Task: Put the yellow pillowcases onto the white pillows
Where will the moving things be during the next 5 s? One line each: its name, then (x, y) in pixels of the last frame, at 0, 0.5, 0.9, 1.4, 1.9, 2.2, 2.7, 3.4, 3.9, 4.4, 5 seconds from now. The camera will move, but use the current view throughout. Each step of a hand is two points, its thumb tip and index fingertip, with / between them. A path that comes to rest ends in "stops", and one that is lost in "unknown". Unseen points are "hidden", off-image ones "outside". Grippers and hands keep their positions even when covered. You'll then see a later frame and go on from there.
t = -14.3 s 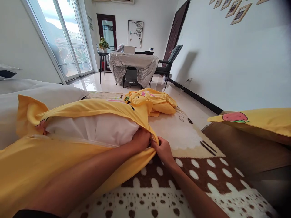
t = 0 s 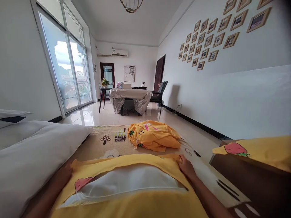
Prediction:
yellow zippered pillowcase: (127, 191) (122, 206) (126, 209) (126, 207) (125, 207) (123, 206) (124, 206) (125, 212) outside (112, 208) (110, 206)
white pillow: (127, 183) (125, 185) (123, 189) (132, 197) (142, 205) (139, 204) (130, 200) (128, 202) (108, 204) (119, 204) (110, 202)
left hand: (71, 168)/(76, 163) (122, 170)/(129, 162) (130, 158)/(128, 163) (129, 205)/(130, 204) (135, 209)/(129, 213) (125, 208)/(125, 212) (78, 200)/(81, 205) (69, 202)/(60, 211) (68, 199)/(55, 213) (61, 202)/(57, 213) (60, 203)/(59, 211)
right hand: (178, 159)/(178, 158) (129, 203)/(130, 198) unknown

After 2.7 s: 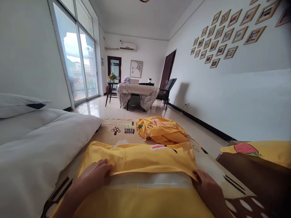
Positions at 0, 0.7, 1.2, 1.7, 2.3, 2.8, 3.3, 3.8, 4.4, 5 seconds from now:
yellow zippered pillowcase: (141, 185) (142, 189) (132, 189) (134, 183) (133, 181) (142, 182) (161, 180) (155, 186) (151, 183) (149, 184)
white pillow: (145, 180) (144, 182) (133, 178) (140, 180) (133, 178) (143, 178) (160, 176) (150, 173) (149, 172) (145, 174)
left hand: (104, 175)/(106, 179) (98, 175)/(91, 181) (99, 172)/(89, 181) (92, 174)/(90, 182) (92, 174)/(90, 181) (100, 175)/(95, 182) unknown
right hand: (196, 177)/(194, 173) (194, 176)/(195, 173) (155, 185)/(144, 174) (96, 211)/(92, 199) (130, 192)/(119, 183) (192, 189)/(182, 185) (211, 184)/(205, 184) (207, 189)/(200, 189) (206, 185)/(204, 185) (204, 186)/(201, 186)

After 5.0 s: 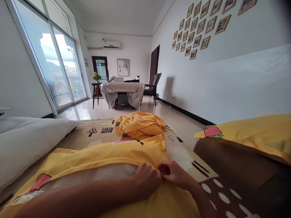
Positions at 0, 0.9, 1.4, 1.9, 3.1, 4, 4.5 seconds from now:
yellow zippered pillowcase: (102, 185) (102, 183) (104, 180) (106, 180) (108, 181) stops
white pillow: (100, 174) (102, 173) (104, 172) (108, 168) (107, 167) (106, 169) (106, 169)
left hand: (152, 185)/(154, 182) (150, 180)/(153, 178) (153, 176)/(153, 178) (151, 172)/(149, 175) (149, 169)/(147, 170) (152, 169)/(152, 172) (148, 171)/(152, 170)
right hand: (162, 176)/(159, 176) (160, 173)/(160, 176) (160, 172)/(162, 174) (161, 171)/(164, 173) (155, 171)/(153, 171) (156, 171)/(159, 172) (157, 171)/(162, 172)

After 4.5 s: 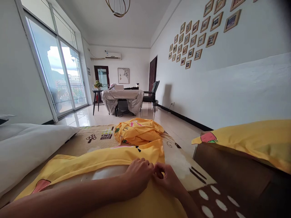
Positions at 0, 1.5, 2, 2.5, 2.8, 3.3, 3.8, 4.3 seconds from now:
yellow zippered pillowcase: (105, 187) (107, 186) (105, 188) (98, 194) (92, 196) (80, 193) (69, 195) (65, 200)
white pillow: (105, 174) (81, 180) (63, 187) (44, 194) hidden hidden hidden hidden
left hand: (144, 175)/(148, 175) (126, 171)/(126, 177) (113, 169)/(112, 178) (94, 173)/(94, 184) (77, 180)/(79, 188) (61, 176)/(59, 187) (58, 176)/(57, 187) (41, 186)/(41, 192)
right hand: (153, 176)/(158, 177) (156, 181)/(158, 180) (157, 181)/(159, 180) (155, 180)/(158, 180) (155, 180)/(159, 180) (137, 174)/(136, 173) (72, 179)/(71, 181) (69, 184)/(72, 182)

